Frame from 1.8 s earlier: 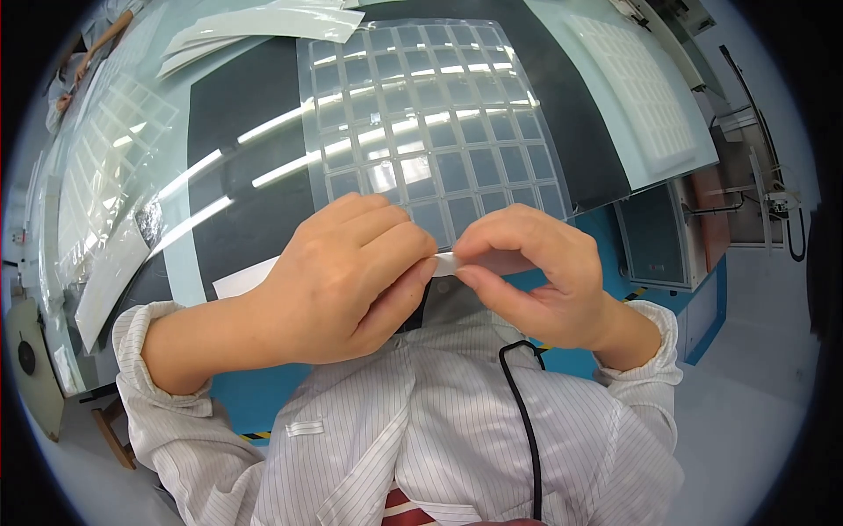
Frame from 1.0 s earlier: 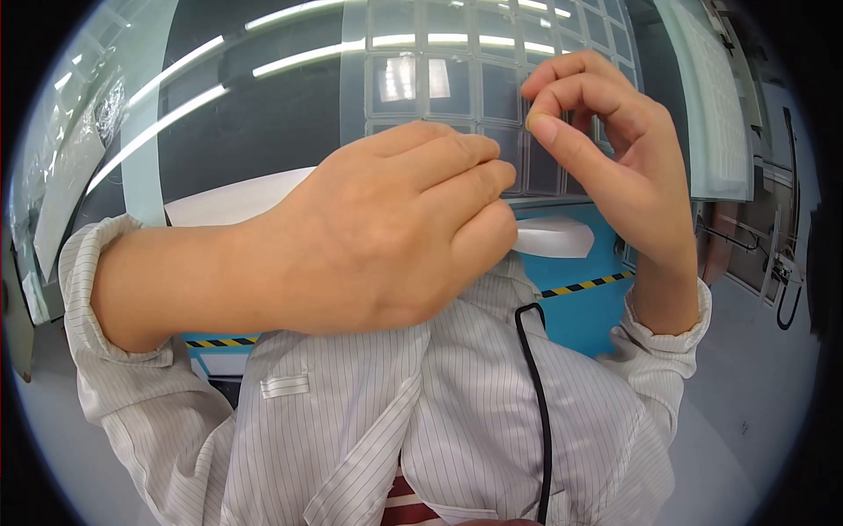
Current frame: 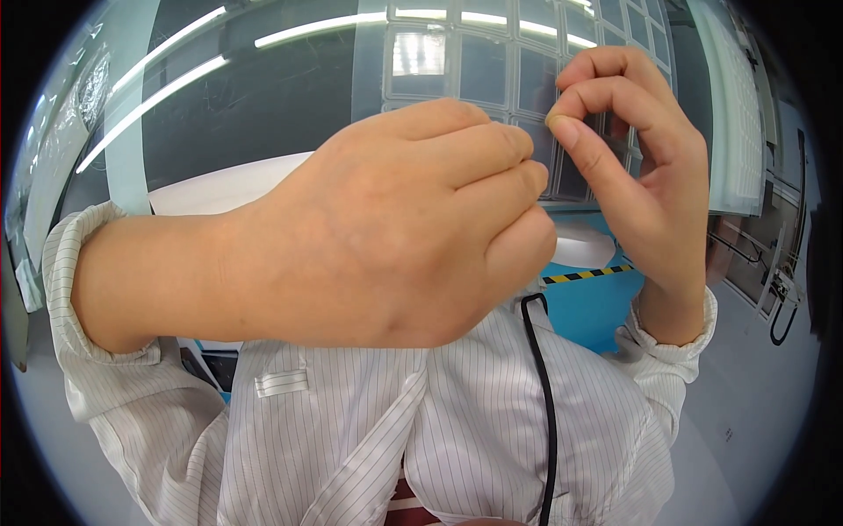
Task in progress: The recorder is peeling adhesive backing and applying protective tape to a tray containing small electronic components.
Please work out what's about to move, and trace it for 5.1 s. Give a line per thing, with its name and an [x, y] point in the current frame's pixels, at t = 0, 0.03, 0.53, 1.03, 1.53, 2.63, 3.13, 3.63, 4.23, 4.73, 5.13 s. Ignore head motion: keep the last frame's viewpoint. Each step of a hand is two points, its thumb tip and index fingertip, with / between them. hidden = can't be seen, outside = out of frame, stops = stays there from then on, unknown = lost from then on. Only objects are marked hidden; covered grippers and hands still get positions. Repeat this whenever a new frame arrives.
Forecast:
white backing paper strip: [382, 197] [382, 196] [380, 172] [364, 172] [365, 164] [353, 155] [364, 150] [360, 175] [352, 165] stops
left hand: [465, 227]/[470, 216] [463, 227]/[469, 215] [466, 211]/[473, 187] [454, 232]/[443, 222] [461, 231]/[446, 228] [487, 224]/[477, 205] [469, 218]/[475, 189] [434, 252]/[440, 225] stops
right hand: [564, 124]/[569, 120] [565, 125]/[569, 121] [578, 123]/[564, 112] [565, 132]/[569, 125] [571, 120]/[576, 111] [587, 115]/[561, 110] [588, 119]/[568, 115] [567, 125]/[571, 118] [560, 119]/[568, 108] [561, 116]/[566, 102] [573, 112]/[567, 105]

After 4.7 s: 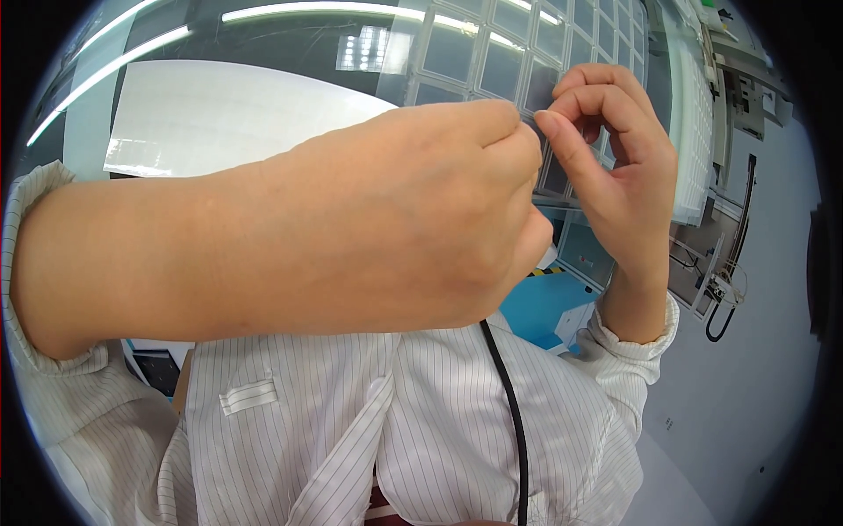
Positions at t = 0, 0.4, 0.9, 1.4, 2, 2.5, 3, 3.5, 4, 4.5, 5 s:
white backing paper strip: [342, 138] [345, 138] [355, 135] [373, 125] [364, 162] [378, 162] [393, 166] [368, 147] [366, 127] [352, 152] [353, 153]
left hand: [428, 232]/[437, 210] [423, 236]/[433, 214] [463, 217]/[468, 193] [459, 203]/[476, 176] [450, 248]/[450, 226] [460, 239]/[461, 225] [476, 236]/[473, 225] [466, 219]/[476, 193] [455, 197]/[473, 169] [435, 239]/[439, 219] [439, 241]/[441, 222]
right hand: [548, 124]/[556, 113] [561, 122]/[557, 115] [576, 124]/[556, 112] [561, 139]/[557, 125] [563, 140]/[566, 134] [565, 138]/[566, 131] [568, 138]/[566, 128] [572, 126]/[557, 122] [561, 133]/[551, 116] [554, 139]/[558, 131] [552, 140]/[556, 129]

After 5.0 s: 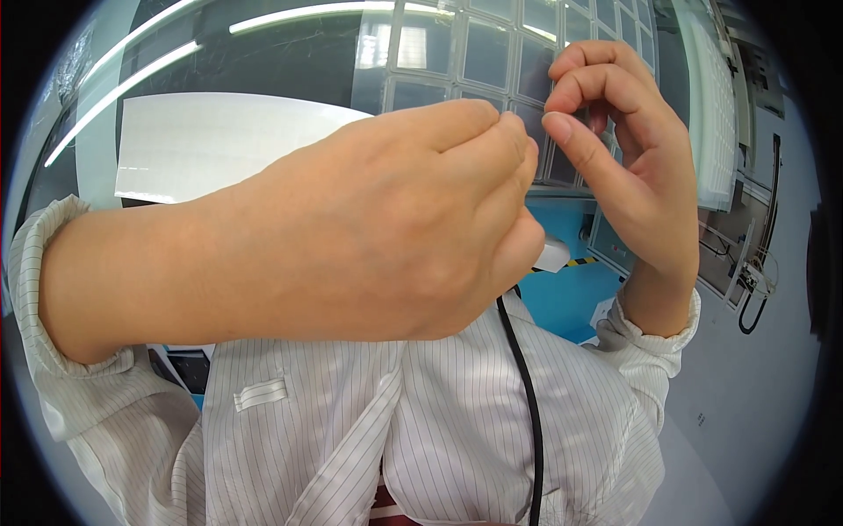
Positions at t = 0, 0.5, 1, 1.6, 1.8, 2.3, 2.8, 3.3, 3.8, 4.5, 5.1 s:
white backing paper strip: [342, 155] [355, 178] [371, 190] [267, 131] [284, 75] [152, 17] [155, 44] [165, 32] outside hidden hidden
small clear protective film: hidden [584, 204] [664, 141] outside hidden outside hidden hidden hidden hidden hidden
left hand: [441, 237]/[437, 218] [458, 243]/[449, 238] [400, 201]/[426, 193] [414, 187]/[395, 170] [428, 108]/[408, 88] unknown
right hand: [555, 121]/[558, 109] [621, 192]/[618, 175] [685, 142]/[692, 111] unknown

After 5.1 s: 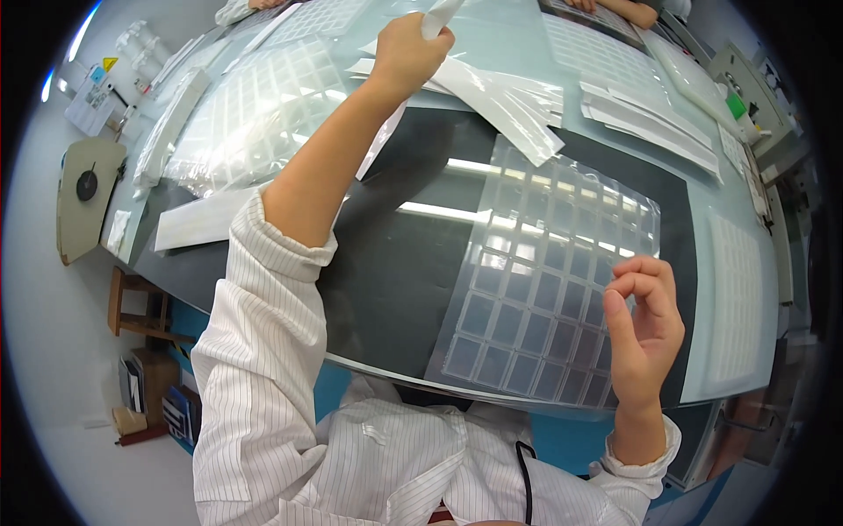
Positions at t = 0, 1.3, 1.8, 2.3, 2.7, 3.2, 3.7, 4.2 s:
white backing paper strip: hidden hidden [479, 381] [481, 381] [456, 367] [467, 371] [468, 379] [469, 369]
right hand: [608, 299]/[611, 296] [617, 281]/[617, 274] [573, 349]/[577, 344] [572, 363]/[576, 358] [543, 349]/[552, 345] [564, 356]/[568, 350] [577, 347]/[566, 350] [567, 355]/[563, 349]

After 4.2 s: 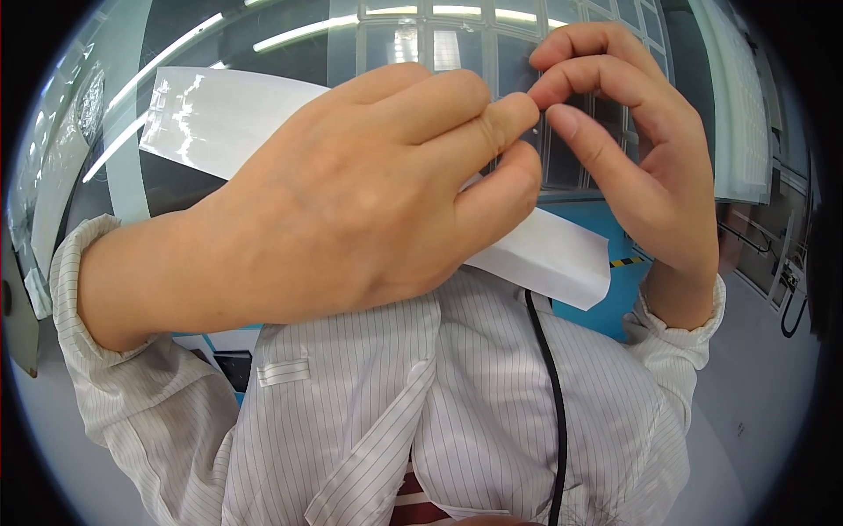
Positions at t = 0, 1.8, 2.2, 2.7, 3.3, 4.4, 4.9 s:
white backing paper strip: [382, 178] [346, 154] [356, 172] [376, 227] [325, 233] [328, 206] [351, 202]
clear plastic grid tray: [494, 39] [494, 39] [494, 39] [494, 39] [523, 55] [581, 75] [615, 70]
left hand: [445, 197]/[505, 149] [449, 186]/[481, 141] [421, 209]/[491, 150] [404, 210]/[448, 165] [382, 237]/[390, 214] [374, 200]/[382, 157] [357, 221]/[397, 147]
right hand: [562, 115]/[550, 105] [546, 86]/[545, 78] [602, 72]/[596, 43] [712, 226]/[704, 168] [663, 212]/[666, 152] [714, 207]/[712, 192] [756, 182]/[748, 172]

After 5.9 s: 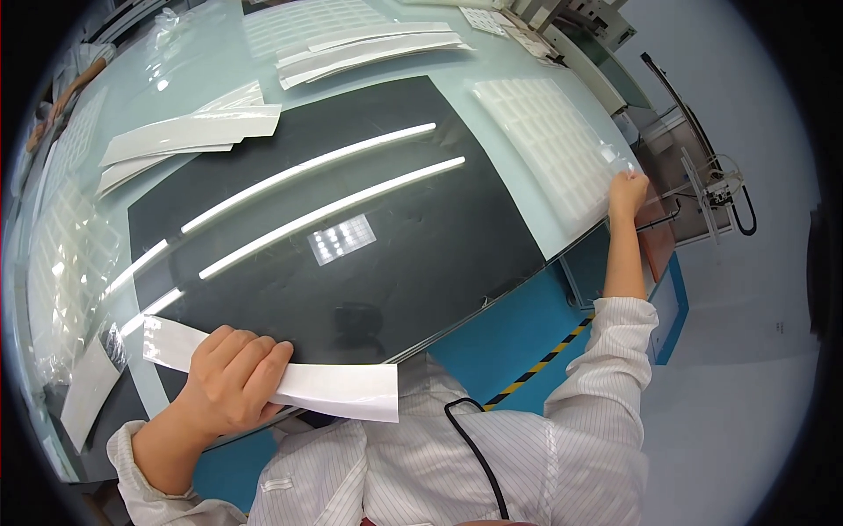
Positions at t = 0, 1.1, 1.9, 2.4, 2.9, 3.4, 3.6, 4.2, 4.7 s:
white backing paper strip: [263, 375] [275, 335] [275, 350] [213, 363] [180, 195] [180, 197] [196, 206] [196, 279] [171, 251]
clear plastic grid tray: [553, 142] hidden hidden [558, 110] stops
clear plastic grid tray: [69, 270] [85, 265] [135, 214] [226, 210] [238, 185] [241, 189] [266, 198] [279, 273] [286, 259]
left hand: [280, 379]/[283, 345] [324, 369]/[315, 352] [329, 375]/[312, 364] [231, 378]/[225, 361] [198, 192]/[197, 167] [198, 187]/[204, 155] [215, 195]/[221, 160] [226, 265]/[211, 242] [193, 228]/[189, 211]
right hand: [623, 169]/[629, 175] [124, 204]/[140, 191] [184, 153]/[203, 155] [352, 223]/[345, 205] [341, 277]/[323, 247] [335, 312]/[319, 274] [341, 261]/[335, 200] [406, 331]/[384, 316] [417, 304]/[403, 299]

